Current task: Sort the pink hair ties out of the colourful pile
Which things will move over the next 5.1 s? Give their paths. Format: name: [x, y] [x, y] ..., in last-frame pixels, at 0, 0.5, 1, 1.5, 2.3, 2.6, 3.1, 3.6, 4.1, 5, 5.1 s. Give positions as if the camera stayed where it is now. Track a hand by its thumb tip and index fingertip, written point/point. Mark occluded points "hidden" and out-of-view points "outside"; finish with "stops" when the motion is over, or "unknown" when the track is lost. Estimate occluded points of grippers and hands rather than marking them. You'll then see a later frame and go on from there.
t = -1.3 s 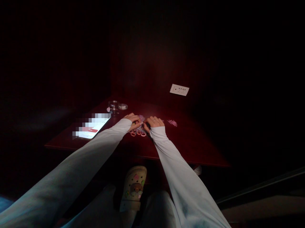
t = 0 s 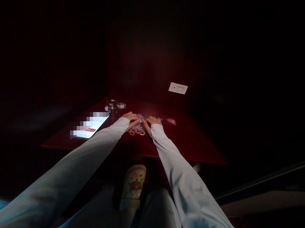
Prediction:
small pink hair tie: [144, 120] [147, 119] [175, 119] hidden hidden hidden hidden hidden hidden hidden hidden
left hand: [139, 120]/[139, 124] [139, 120]/[138, 123] [138, 119]/[137, 123] [136, 118]/[136, 120] [124, 117]/[128, 119] [126, 119]/[127, 119] [127, 116]/[130, 119] [133, 120]/[138, 121] [134, 118]/[137, 118] stops
right hand: [143, 121]/[142, 123] [147, 119]/[147, 121] [178, 118]/[177, 119] [178, 118]/[178, 119] [145, 123]/[139, 124] [146, 121]/[141, 122] [146, 122]/[142, 123] [145, 122]/[141, 122] [142, 124]/[140, 121] [138, 121]/[138, 121] [139, 120]/[139, 121]

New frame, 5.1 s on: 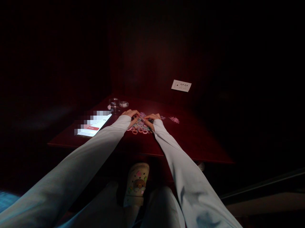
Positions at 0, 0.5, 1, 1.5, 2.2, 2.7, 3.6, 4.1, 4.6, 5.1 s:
small pink hair tie: [143, 118] [144, 117] [142, 117] [144, 116] [146, 115] [171, 113] hidden hidden hidden hidden
left hand: [137, 118]/[139, 117] [141, 118]/[142, 119] [143, 122]/[143, 122] [143, 120]/[143, 121] [142, 120]/[140, 121] [140, 119]/[139, 121] [133, 113]/[134, 115] [136, 119]/[139, 118] [139, 123]/[139, 122] [140, 121]/[140, 121]
right hand: [141, 119]/[142, 119] [145, 115]/[142, 115] [142, 117]/[139, 116] [143, 116]/[140, 116] [146, 114]/[146, 118] [172, 111]/[170, 113] [177, 112]/[173, 111] [139, 122]/[140, 119] [140, 123]/[142, 122] [143, 119]/[144, 121]

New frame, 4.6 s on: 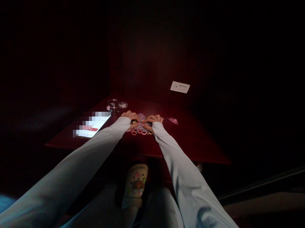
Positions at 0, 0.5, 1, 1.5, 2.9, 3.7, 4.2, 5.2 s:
small pink hair tie: hidden hidden hidden hidden [143, 119] [152, 116] [175, 119] hidden
left hand: [138, 124]/[138, 123] [139, 122]/[139, 122] [141, 123]/[141, 122] [140, 121]/[141, 121] [140, 121]/[140, 122] [138, 118]/[138, 121] [138, 118]/[138, 121] [131, 117]/[135, 118]
right hand: [139, 124]/[141, 123] [142, 120]/[142, 121] [142, 119]/[142, 122] [145, 116]/[144, 119] [142, 120]/[143, 120] [151, 115]/[152, 118] [178, 117]/[178, 120] [144, 118]/[143, 118]

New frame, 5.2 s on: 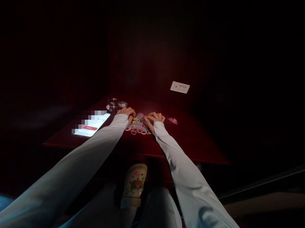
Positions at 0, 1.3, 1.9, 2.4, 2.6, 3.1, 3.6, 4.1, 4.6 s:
small pink hair tie: hidden [142, 121] [142, 121] [153, 112] [173, 115] [175, 119] hidden hidden hidden
left hand: [131, 117]/[134, 117] [139, 120]/[139, 121] [139, 118]/[138, 119] [138, 117]/[138, 119] [138, 118]/[137, 120] [137, 117]/[136, 120] [134, 113]/[134, 116] [129, 117]/[137, 116] [131, 116]/[133, 113]
right hand: [144, 118]/[142, 118] [140, 120]/[141, 122] [140, 120]/[141, 121] [155, 112]/[154, 115] [174, 115]/[174, 117] [177, 118]/[177, 120] [156, 114]/[154, 117] [145, 118]/[145, 124] [149, 114]/[146, 118]

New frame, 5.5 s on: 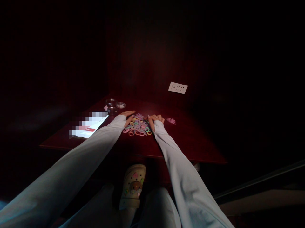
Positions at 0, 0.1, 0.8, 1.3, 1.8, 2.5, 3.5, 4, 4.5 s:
small pink hair tie: hidden hidden hidden hidden [141, 121] [141, 121] [141, 121] [144, 119] [177, 117]
left hand: [133, 115]/[136, 112] [134, 116]/[138, 114] [135, 120]/[138, 119] [135, 121]/[139, 120] [137, 122]/[138, 121] [139, 121]/[138, 120] [138, 121]/[136, 121] [136, 121]/[137, 117] [130, 117]/[129, 113]
right hand: [147, 115]/[144, 119] [147, 115]/[144, 119] [146, 117]/[144, 120] [146, 117]/[144, 120] [142, 120]/[141, 119] [140, 122]/[140, 122] [140, 122]/[140, 121] [143, 119]/[143, 119] [177, 118]/[177, 120]

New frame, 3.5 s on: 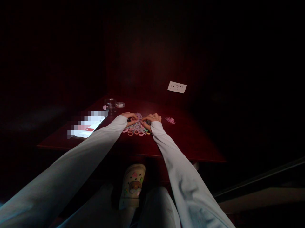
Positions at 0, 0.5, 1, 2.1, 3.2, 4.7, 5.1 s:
small pink hair tie: [141, 120] [143, 119] [176, 117] [174, 120] hidden hidden hidden
left hand: [137, 121]/[136, 121] [136, 120]/[136, 117] [129, 116]/[128, 113] [124, 118]/[127, 116] [129, 117]/[129, 117] [137, 122]/[138, 116] [137, 123]/[139, 121]
right hand: [139, 121]/[139, 120] [142, 119]/[143, 119] [177, 117]/[176, 119] [177, 119]/[175, 120] [173, 117]/[171, 118] [148, 121]/[143, 119] [142, 125]/[140, 121]

